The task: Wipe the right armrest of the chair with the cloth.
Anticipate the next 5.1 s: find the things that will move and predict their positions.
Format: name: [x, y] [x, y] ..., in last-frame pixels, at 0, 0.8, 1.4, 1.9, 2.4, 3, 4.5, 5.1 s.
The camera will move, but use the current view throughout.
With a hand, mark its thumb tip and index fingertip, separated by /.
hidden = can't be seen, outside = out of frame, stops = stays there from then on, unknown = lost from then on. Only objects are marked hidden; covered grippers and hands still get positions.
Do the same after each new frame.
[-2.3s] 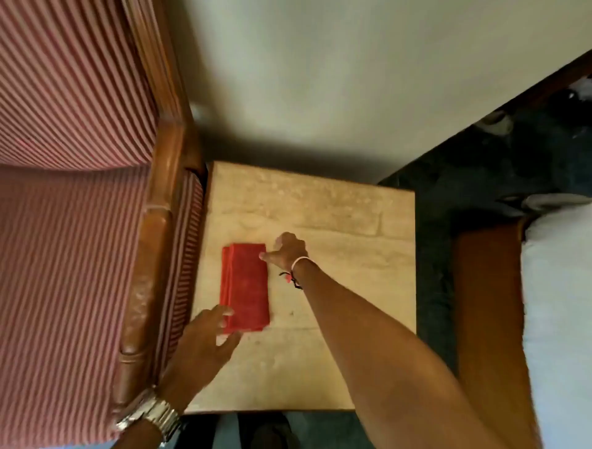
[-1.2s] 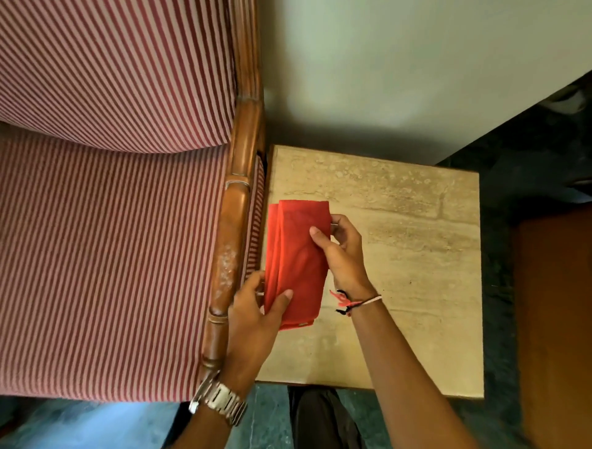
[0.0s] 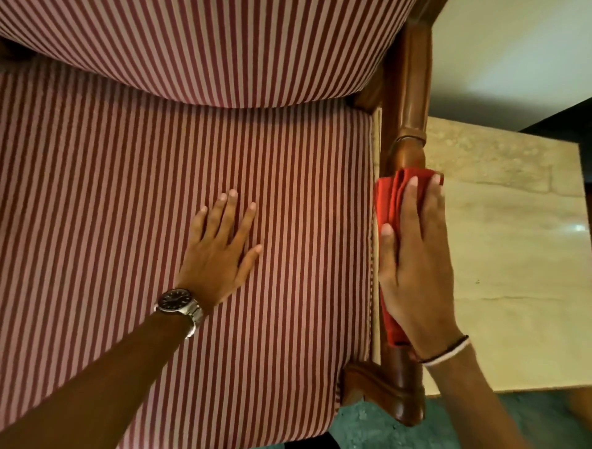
folded red cloth: [408, 255] [404, 269] [404, 227] [403, 180] [407, 154] [410, 255] [421, 267] [415, 263]
left hand: [257, 244]/[246, 204] [259, 243]/[245, 204] [256, 243]/[245, 202] [255, 241]/[245, 201] [255, 242]/[244, 202] [256, 243]/[244, 203] [268, 243]/[248, 209] [392, 260]/[381, 273]
right hand: [387, 224]/[421, 182] [377, 248]/[407, 205] [377, 211]/[409, 161] [380, 166]/[407, 119] [383, 142]/[414, 92] [374, 239]/[408, 191] [389, 238]/[419, 196] [442, 206]/[447, 204]

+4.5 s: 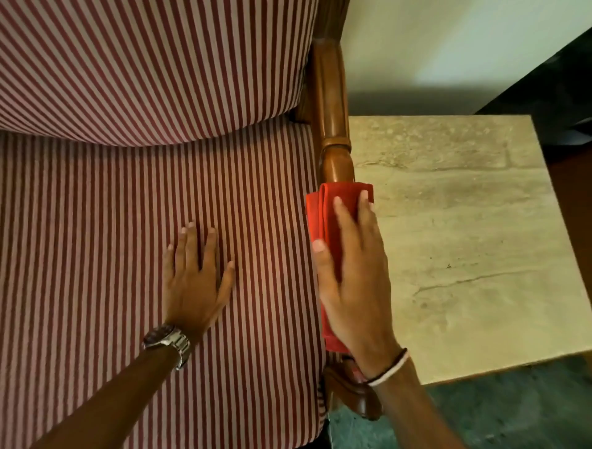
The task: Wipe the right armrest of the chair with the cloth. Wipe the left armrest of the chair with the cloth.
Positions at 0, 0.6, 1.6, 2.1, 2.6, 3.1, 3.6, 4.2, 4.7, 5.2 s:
folded red cloth: [342, 266] [339, 261] outside outside outside outside outside outside outside outside
left hand: [228, 262]/[207, 233] [324, 263]/[317, 276] outside outside outside outside outside outside outside outside
right hand: [318, 242]/[343, 198] [360, 205]/[370, 202] outside [45, 291]/[63, 250] [50, 290]/[65, 250] stops

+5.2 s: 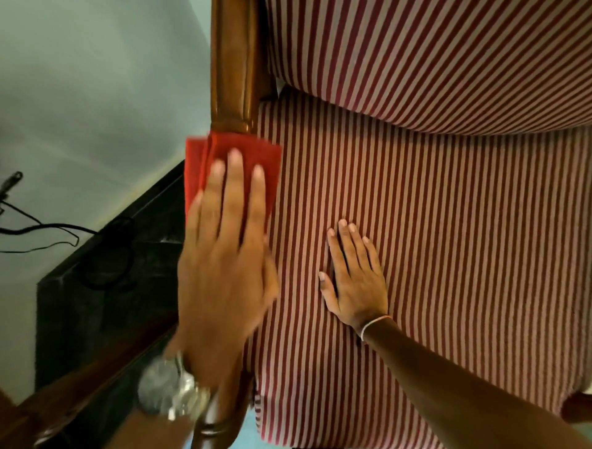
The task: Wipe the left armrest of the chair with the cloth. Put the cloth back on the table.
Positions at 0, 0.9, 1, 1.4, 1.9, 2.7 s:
folded red cloth: [228, 227] [226, 240] [222, 269] [226, 266] [300, 269] outside
left hand: [264, 233]/[251, 167] [255, 248]/[240, 186] [256, 274]/[240, 211] [223, 310]/[179, 249] [307, 319]/[270, 278] outside
right hand: [322, 266]/[335, 229] [322, 267]/[333, 227] [321, 269]/[333, 229] [300, 222]/[294, 206] [310, 244]/[310, 196] outside

